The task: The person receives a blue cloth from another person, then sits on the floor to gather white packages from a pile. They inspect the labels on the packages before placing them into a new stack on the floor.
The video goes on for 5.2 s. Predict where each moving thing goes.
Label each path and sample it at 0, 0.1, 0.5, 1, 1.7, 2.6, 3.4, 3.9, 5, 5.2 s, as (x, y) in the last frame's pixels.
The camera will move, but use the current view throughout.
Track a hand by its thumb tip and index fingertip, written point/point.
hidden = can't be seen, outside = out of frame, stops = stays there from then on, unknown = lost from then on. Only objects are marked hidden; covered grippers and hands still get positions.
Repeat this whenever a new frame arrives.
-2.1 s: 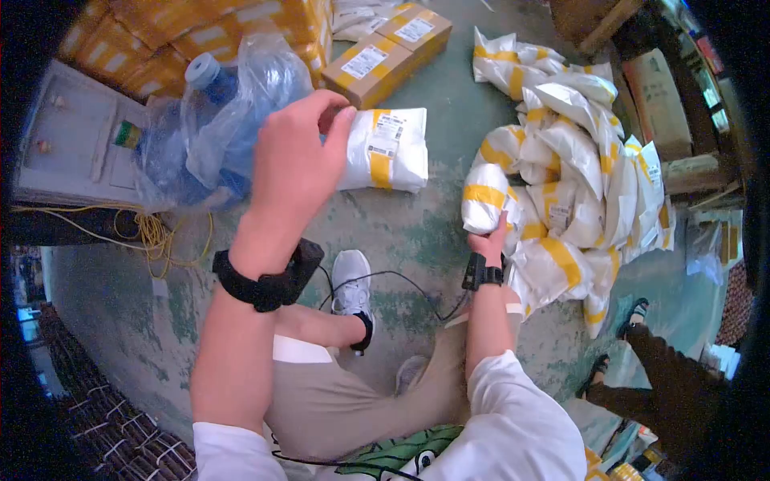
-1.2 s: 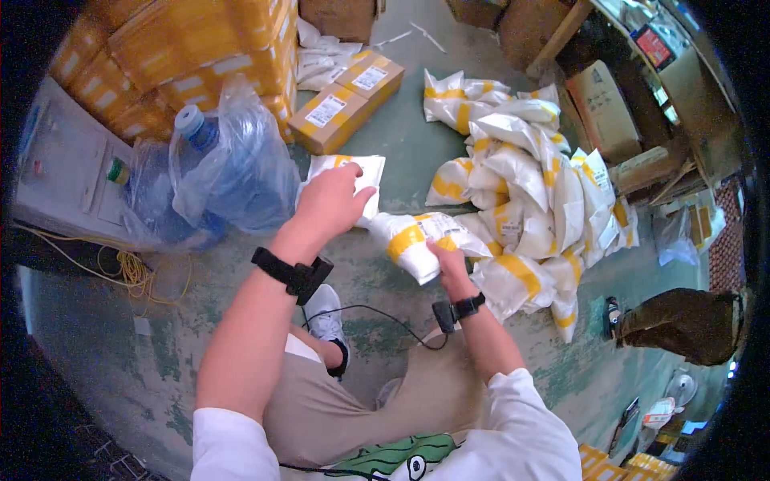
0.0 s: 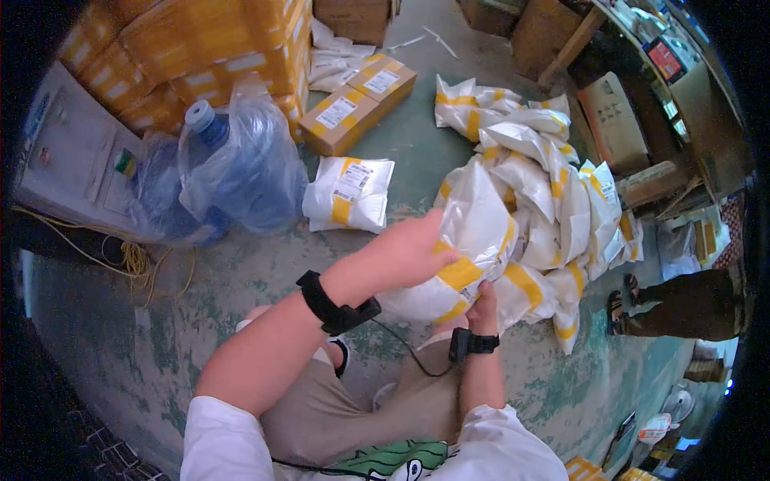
white package with crossed yellow tape: (463, 247) (453, 245) (377, 213) (328, 189) (312, 208) (319, 192) (346, 183) (345, 181) (378, 181) (378, 181)
left hand: (445, 256)/(437, 227) (427, 268)/(412, 241) (424, 263)/(416, 222) (388, 233)/(379, 174) (381, 262)/(373, 242) (378, 261)/(369, 227) (392, 269)/(388, 233) (379, 269)/(376, 233) (389, 273)/(385, 245) (394, 261)/(393, 228)
right hand: (482, 284)/(471, 257) (466, 281)/(463, 257) (417, 230)/(416, 220) (357, 188)/(365, 184) (320, 228)/(331, 224) (346, 198)/(346, 195) (366, 184)/(378, 183) (383, 187)/(399, 178) (439, 208)/(461, 190) (545, 260)/(541, 259)

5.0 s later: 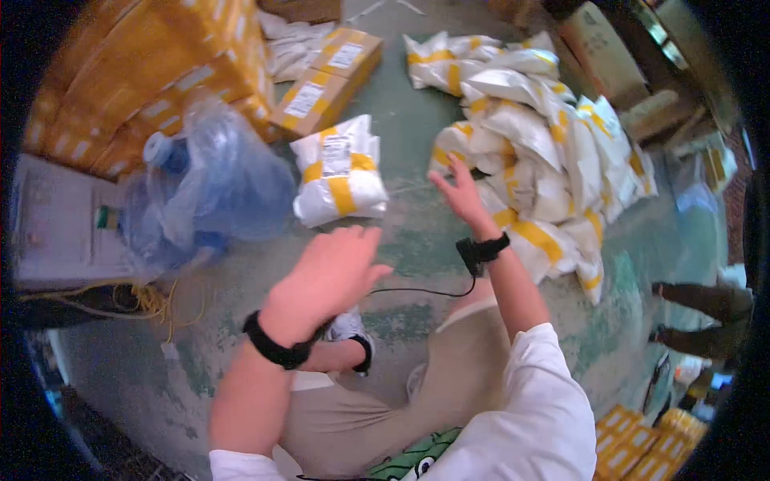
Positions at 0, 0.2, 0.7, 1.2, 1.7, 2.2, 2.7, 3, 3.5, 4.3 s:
white package with yellow tape: (538, 248) (538, 248) (534, 250) (497, 229) (433, 228) (416, 210) (430, 219) (438, 209) (439, 204) (435, 226)
left hand: (381, 273)/(371, 240) (384, 258)/(377, 220) (401, 243)/(397, 206) (422, 263)/(429, 201) (411, 219)/(415, 206) (402, 191)/(396, 182) (428, 252)/(421, 215) (432, 221)/(404, 188) (420, 226)/(416, 195) (430, 280)/(416, 261)
right hand: (431, 179)/(452, 153) (559, 215)/(554, 213) (534, 259)/(542, 260) (513, 228)/(511, 214) (506, 214)/(483, 201) (451, 231)/(441, 213) (462, 240)/(447, 220) (456, 225)/(432, 210) (407, 294)/(387, 287) (463, 237)/(450, 229)

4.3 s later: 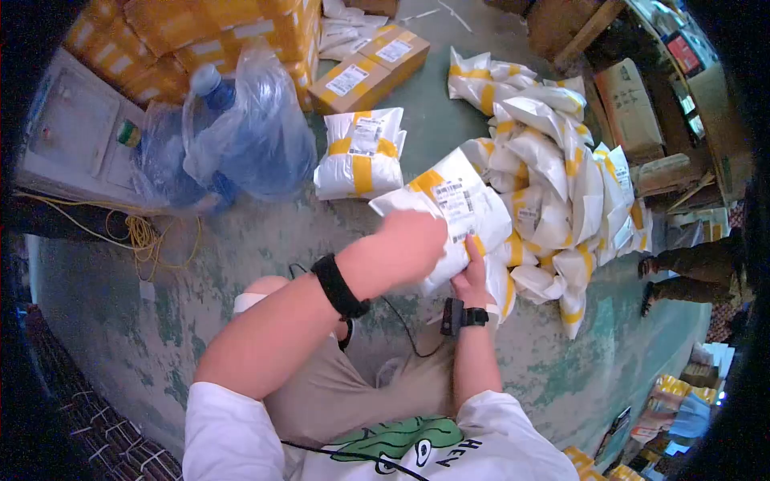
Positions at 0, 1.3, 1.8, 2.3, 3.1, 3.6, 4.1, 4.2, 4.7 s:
white package with yellow tape: (448, 216) (363, 231) (406, 250) stops
white package with yellow tape: (502, 289) (502, 289) (502, 289) (491, 267) (497, 301) (523, 261) (449, 249) (450, 244) (435, 229)
left hand: (439, 257)/(429, 238) (417, 299)/(415, 294) (419, 211)/(412, 200) (416, 195)/(403, 182) (398, 206)/(387, 189) (441, 219)/(428, 190) (425, 227)/(411, 190) (421, 233)/(411, 194) (396, 205)/(388, 168)
right hand: (468, 236)/(456, 227) (354, 239)/(353, 238) (484, 237)/(480, 239) (475, 283)/(519, 272) (507, 289)/(511, 279) (546, 263)/(547, 252) (444, 249)/(424, 229) (435, 250)/(418, 226) (447, 240)/(433, 220)

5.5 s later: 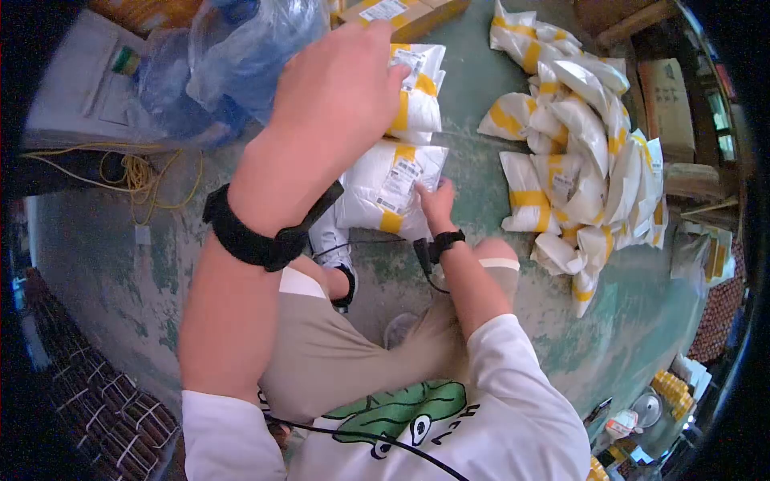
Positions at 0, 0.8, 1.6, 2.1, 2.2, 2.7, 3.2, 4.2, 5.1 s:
white package with yellow tape: (391, 186) (415, 182) (457, 190) stops
white package with yellow tape: (557, 254) (557, 254) (557, 255) (539, 218) (534, 192) (516, 112) (458, 99) (455, 163) (426, 159)
left hand: (395, 70)/(377, 37) (411, 91)/(400, 54) (424, 98)/(412, 66) (421, 129)/(412, 94) (455, 156)/(447, 103) (459, 138)/(470, 125) (457, 125)/(452, 92) (483, 200)/(535, 108) (418, 89)/(402, 54)
right hand: (412, 185)/(432, 177) (404, 194)/(420, 163) (547, 239)/(535, 240) (567, 211)/(561, 215) (569, 197)/(561, 204) (548, 132)/(523, 154) (531, 163)/(481, 129) (460, 217)/(472, 182) (487, 186)/(473, 166)

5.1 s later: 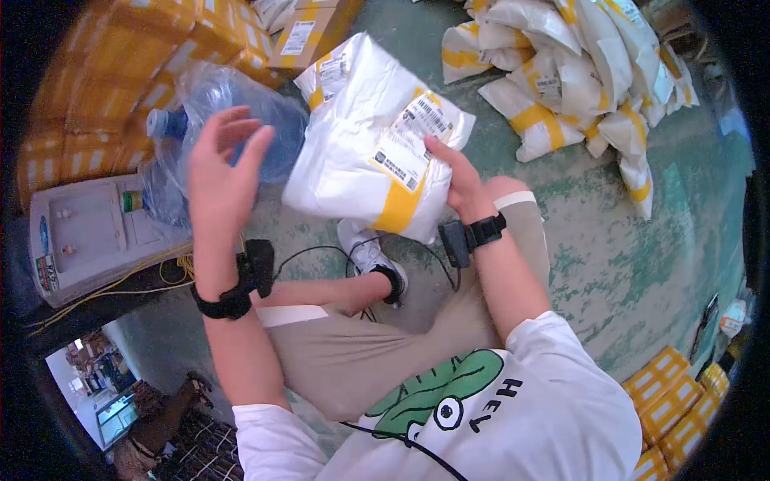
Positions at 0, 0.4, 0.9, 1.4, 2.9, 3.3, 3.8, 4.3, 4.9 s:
white package with yellow tape: (379, 144) (384, 173) (381, 171) (417, 132) stops
white package with yellow tape: (608, 58) (608, 58) (608, 58) (608, 58) (414, 180) (410, 163) (394, 175) (383, 165) (381, 164)
left hand: (266, 128)/(248, 110) (237, 138)/(219, 122) (249, 135)/(228, 115) (265, 121)/(244, 97) (350, 187)/(325, 76) (362, 186)/(368, 165) (295, 147)/(289, 109) (306, 152)/(302, 113) (307, 166)/(302, 125)
right hand: (426, 141)/(411, 129) (394, 159)/(398, 153) (394, 151)/(418, 131) (604, 86)/(589, 92) (500, 117)/(457, 124) (444, 106)/(420, 82) (406, 181)/(406, 166) (384, 164)/(401, 154) (393, 165)/(425, 157)

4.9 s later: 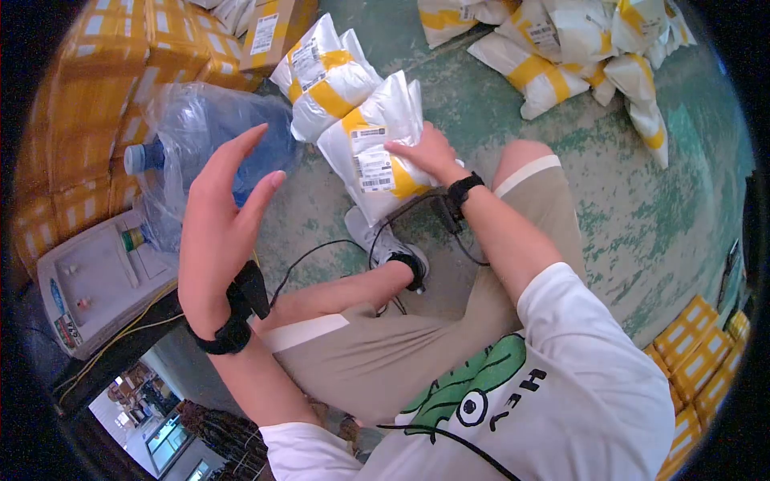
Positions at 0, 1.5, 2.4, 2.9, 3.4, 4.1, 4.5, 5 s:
white package with yellow tape: (375, 147) (372, 154) (384, 146) (376, 150) (373, 150) (422, 133) (439, 124) (450, 119)
left hand: (276, 176)/(260, 131) (289, 174)/(276, 130) (271, 189)/(257, 153) (272, 198)/(257, 159) (270, 191)/(259, 152) (268, 198)/(253, 164) (269, 190)/(254, 156) (260, 185)/(244, 152)
right hand: (388, 147)/(422, 130) (387, 155)/(388, 134) (427, 102)/(405, 118) (401, 123)/(386, 132) (406, 118)/(391, 128) (435, 111)/(443, 109) (474, 92)/(482, 100) (460, 97)/(481, 77)

